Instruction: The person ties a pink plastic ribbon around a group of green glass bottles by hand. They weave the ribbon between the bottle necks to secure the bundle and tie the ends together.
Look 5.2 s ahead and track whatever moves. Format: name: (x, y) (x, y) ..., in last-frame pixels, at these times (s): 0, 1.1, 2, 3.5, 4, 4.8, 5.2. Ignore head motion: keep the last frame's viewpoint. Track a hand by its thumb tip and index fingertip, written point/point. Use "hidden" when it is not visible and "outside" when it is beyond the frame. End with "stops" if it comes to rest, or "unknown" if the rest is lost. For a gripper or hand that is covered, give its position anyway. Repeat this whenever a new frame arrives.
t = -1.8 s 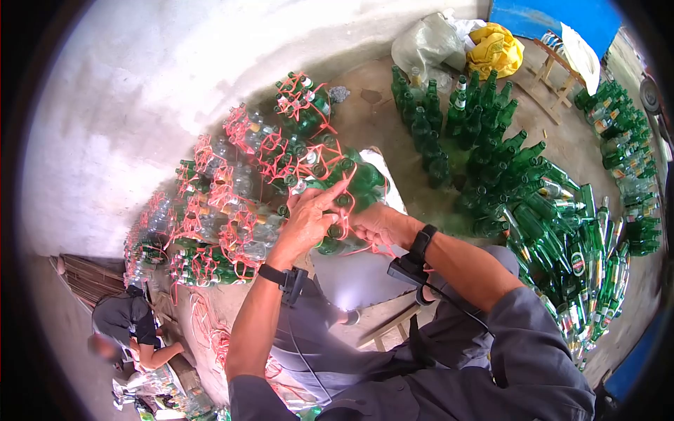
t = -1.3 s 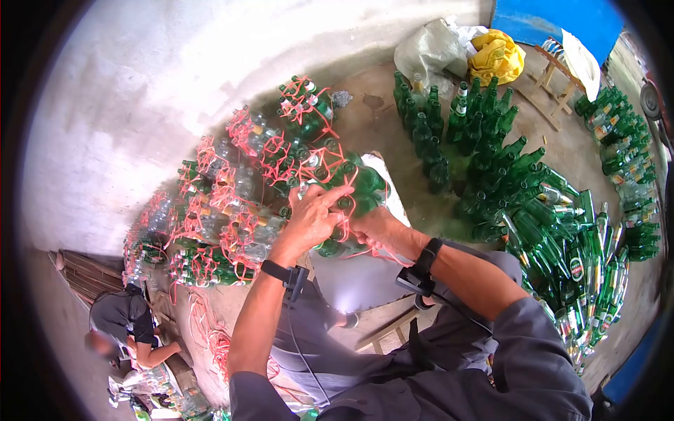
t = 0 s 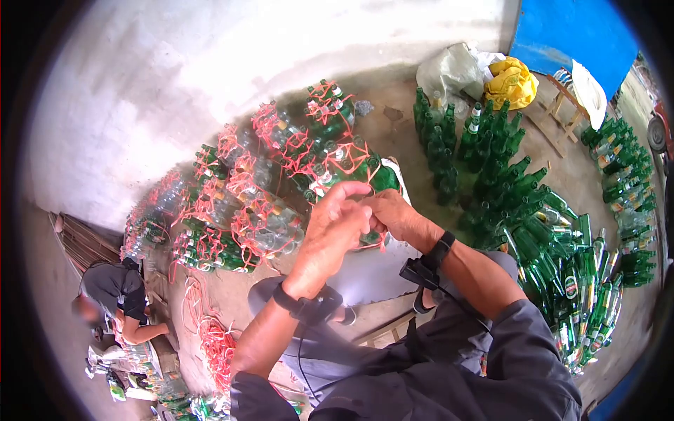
pink plastic ribbon: (375, 216) (381, 225) (368, 207) stops
left hand: (364, 213)/(367, 190) (396, 344)/(401, 336) (360, 220)/(365, 207) (360, 207)/(358, 206) (359, 208)/(358, 209) (362, 210)/(360, 206) (362, 210)/(362, 203)
right hand: (360, 203)/(363, 220) (369, 201)/(373, 214) (368, 210)/(373, 224) (385, 212)/(392, 214) (376, 206)/(376, 215) (372, 204)/(376, 208) (371, 202)/(372, 205)

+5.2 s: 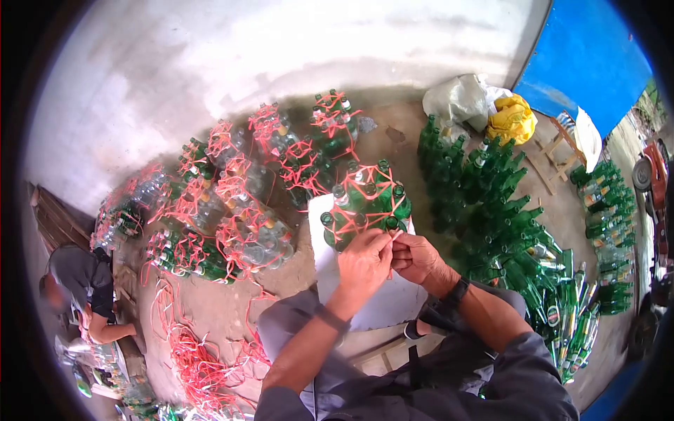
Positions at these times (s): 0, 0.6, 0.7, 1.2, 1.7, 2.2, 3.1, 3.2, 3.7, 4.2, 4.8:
pink plastic ribbon: (395, 237) (393, 233) (393, 233) (393, 233) (395, 234) (394, 236) (396, 238) (396, 236) (404, 244) (408, 248) (407, 251)
right hand: (394, 233)/(396, 236) (392, 227)/(386, 234) (393, 228)/(387, 234) (395, 227)/(389, 238) (395, 230)/(396, 242) (395, 230)/(397, 239) (392, 236)/(396, 248) (393, 235)/(398, 246) (417, 248)/(423, 253) (428, 259)/(435, 265) (432, 273)/(440, 276)

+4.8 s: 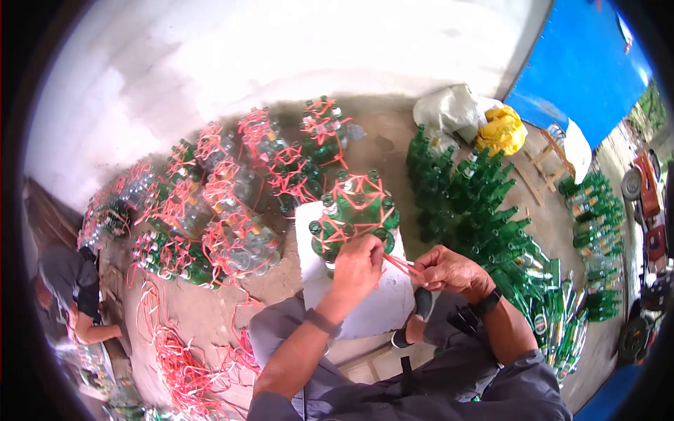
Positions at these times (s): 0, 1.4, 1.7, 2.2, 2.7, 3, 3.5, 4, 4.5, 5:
pink plastic ribbon: (395, 262) (394, 259) (395, 262) (397, 254) (383, 257) (379, 251) (387, 256) (388, 243) (388, 235) (385, 229)
left hand: (377, 248)/(376, 246) (378, 257)/(381, 252) (380, 257)/(381, 254) (380, 262)/(386, 248) (355, 261)/(352, 241) (347, 260)/(336, 235) (378, 272)/(382, 254) (177, 278)/(184, 266) (234, 334)/(244, 330) (213, 345)/(223, 344)
right hand: (420, 284)/(428, 287) (412, 263)/(412, 272) (411, 266)/(412, 274) (423, 234)/(419, 243) (419, 220)/(411, 238) (411, 254)/(411, 269) (403, 251)/(407, 264) (393, 235)/(394, 234) (392, 232)/(393, 228) (393, 231)/(395, 227)

